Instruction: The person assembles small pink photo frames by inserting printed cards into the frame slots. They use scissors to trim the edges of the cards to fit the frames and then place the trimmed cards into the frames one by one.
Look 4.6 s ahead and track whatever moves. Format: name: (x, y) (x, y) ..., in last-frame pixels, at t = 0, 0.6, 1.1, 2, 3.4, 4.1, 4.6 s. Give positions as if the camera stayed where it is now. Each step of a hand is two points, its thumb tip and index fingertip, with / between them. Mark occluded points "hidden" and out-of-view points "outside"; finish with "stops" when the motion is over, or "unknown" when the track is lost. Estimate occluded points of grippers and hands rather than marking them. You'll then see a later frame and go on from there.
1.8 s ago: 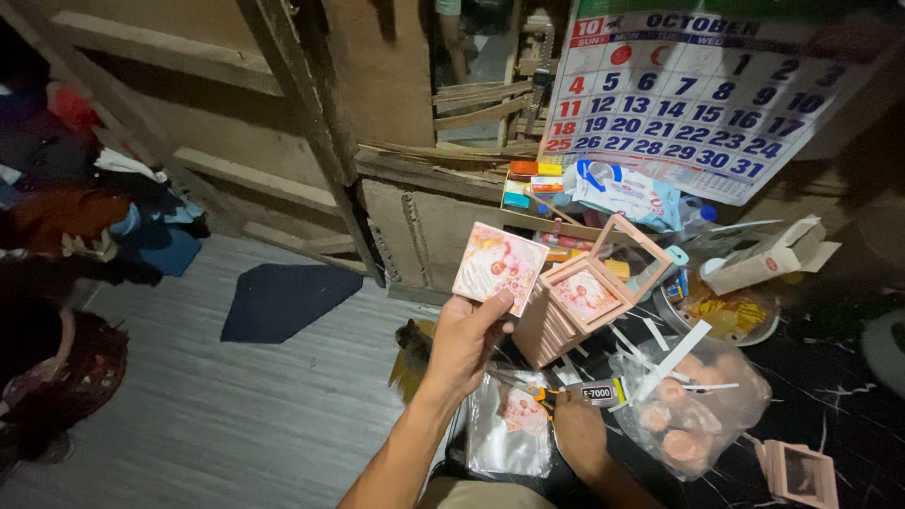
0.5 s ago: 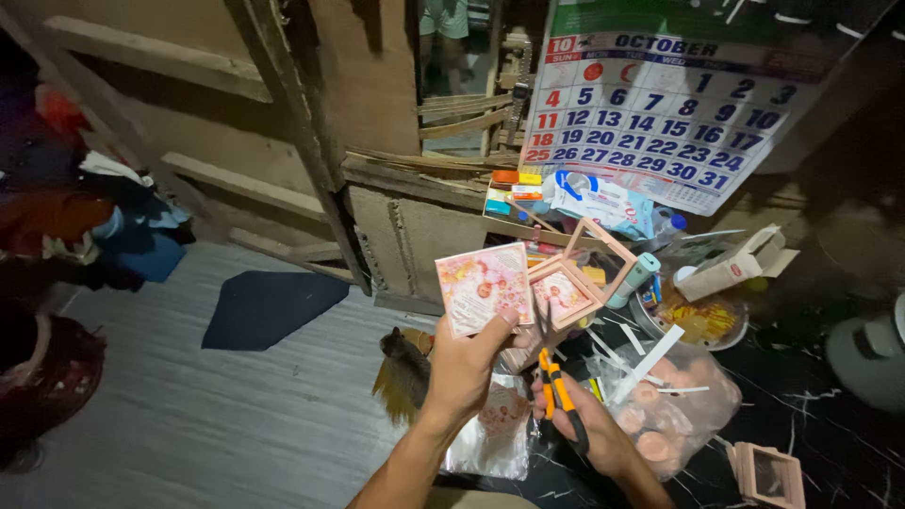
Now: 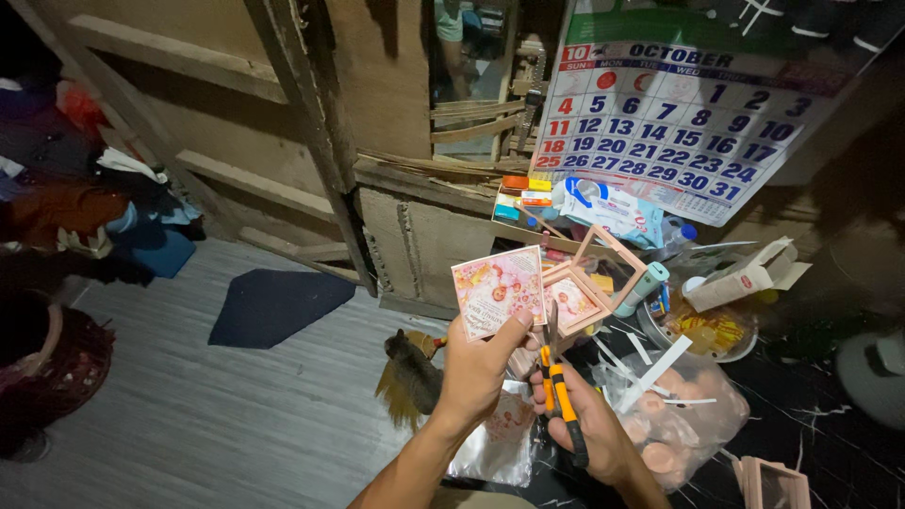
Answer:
right hand: (549, 424)/(536, 373) (547, 414)/(537, 373) (544, 411)/(535, 373) (539, 403)/(537, 380) (534, 392)/(534, 387) stops

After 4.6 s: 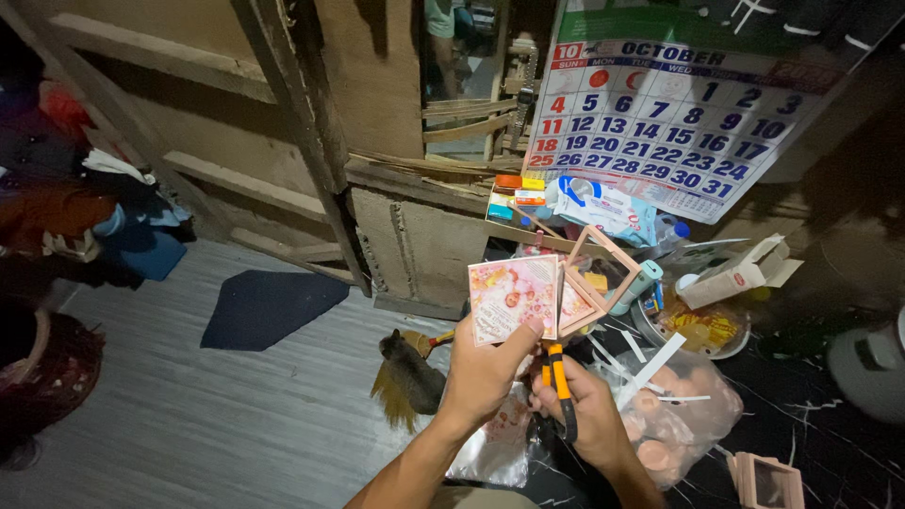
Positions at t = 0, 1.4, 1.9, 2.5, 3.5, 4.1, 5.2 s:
pink floral photo card: (513, 298) (501, 302) (540, 301) (552, 295) (545, 302) (560, 303) (565, 305)
orange and black scissors: (557, 370) (592, 355) (651, 343) (576, 406) (582, 399) stops
left hand: (534, 323)/(540, 308) (519, 327)/(523, 313) (541, 327)/(542, 309) (530, 315)/(519, 301) (507, 289)/(509, 286) (522, 291)/(519, 285) (512, 307)/(510, 293)
right hand: (537, 388)/(531, 376) (568, 366)/(563, 357) (635, 365)/(622, 357) (572, 433)/(590, 426) (612, 307)/(613, 303) (621, 310)/(640, 300) (599, 313)/(609, 307)

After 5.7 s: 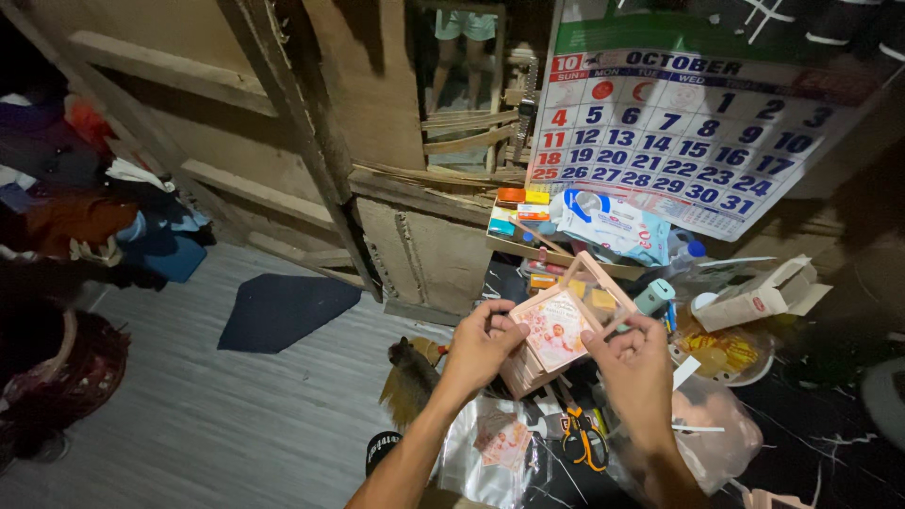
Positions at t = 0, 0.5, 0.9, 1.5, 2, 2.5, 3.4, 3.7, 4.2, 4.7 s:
left hand: (526, 329)/(514, 309) (525, 329)/(517, 311) (529, 333)/(522, 316) (523, 323)/(523, 310) (518, 320)/(520, 312) (517, 318)/(520, 310) (511, 319)/(518, 308) stops
right hand: (588, 336)/(618, 322) (588, 336)/(597, 320) (591, 334)/(595, 326) (597, 336)/(600, 328) (596, 350)/(604, 317) (593, 342)/(599, 318) (591, 341)/(596, 316) (591, 343)/(597, 315) (589, 344)/(598, 318) (639, 338)/(607, 312)

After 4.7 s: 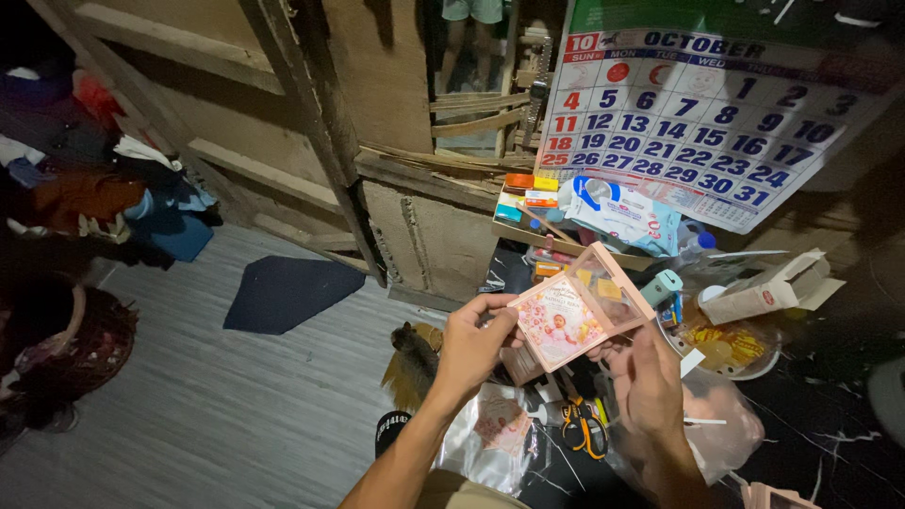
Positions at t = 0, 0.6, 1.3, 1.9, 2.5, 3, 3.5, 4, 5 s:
right hand: (647, 331)/(615, 304) (657, 329)/(609, 307) (590, 339)/(595, 311) (592, 339)/(599, 307) (633, 333)/(612, 302) (669, 329)/(623, 298) (602, 338)/(611, 308) (601, 339)/(609, 309) (661, 328)/(617, 311)

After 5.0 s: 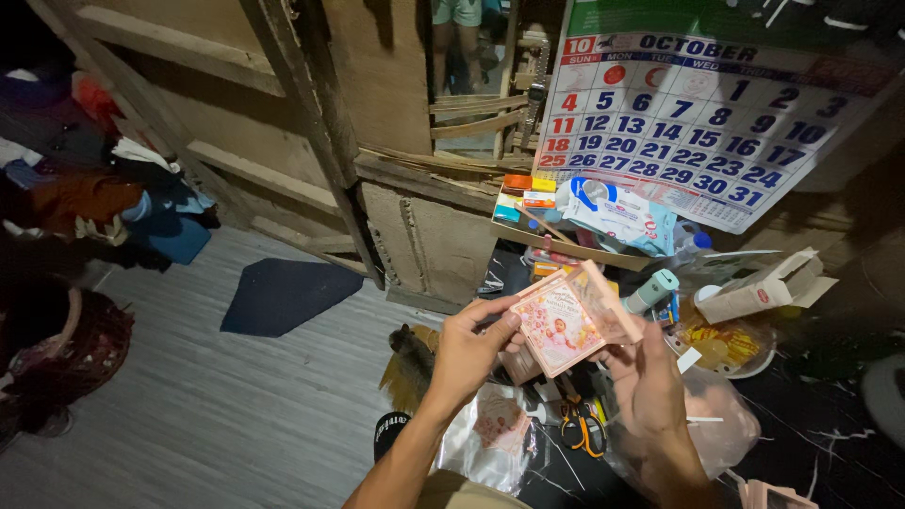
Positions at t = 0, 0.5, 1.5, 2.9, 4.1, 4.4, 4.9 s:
pink floral photo card: (559, 325) (560, 323) (554, 324) (558, 309) (563, 306) (558, 308) (556, 311)
pink hinged photo frame: (574, 318) (562, 323) (554, 324) (558, 309) (563, 307) (558, 310) (556, 313)
left hand: (516, 317)/(521, 302) (507, 309)/(521, 301) (510, 310)/(510, 291) stops
right hand: (658, 327)/(615, 310) (594, 337)/(599, 312) (607, 338)/(602, 319) (573, 350)/(570, 322) (612, 311)/(608, 303) (604, 315)/(601, 306) (602, 323)/(598, 314)

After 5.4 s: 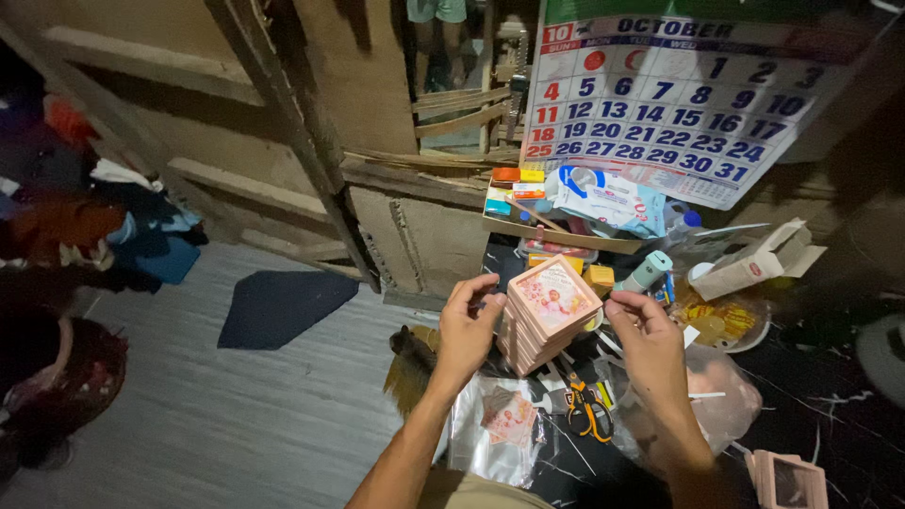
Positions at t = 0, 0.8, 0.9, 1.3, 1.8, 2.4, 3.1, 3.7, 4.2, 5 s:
pink hinged photo frame: (789, 482) (789, 482) (789, 482) (789, 482) (809, 499) (792, 493) (749, 463) (567, 419) (524, 387) (527, 353)
left hand: (502, 299)/(496, 279) (514, 317)/(500, 271) (510, 322)/(503, 289) (622, 389)/(626, 376) (763, 479)/(764, 473) (771, 485)/(766, 474) (730, 473)/(693, 405) (557, 460)/(549, 374) (507, 414)/(510, 343) (476, 388)/(490, 319)
right hand: (611, 309)/(612, 297) (602, 328)/(602, 312) (614, 345)/(613, 330) (683, 415)/(682, 407) (792, 496)/(844, 485) outside/(835, 482) (758, 501)/(755, 418) (574, 474)/(585, 376) (519, 432)/(538, 351) (597, 327)/(564, 304)

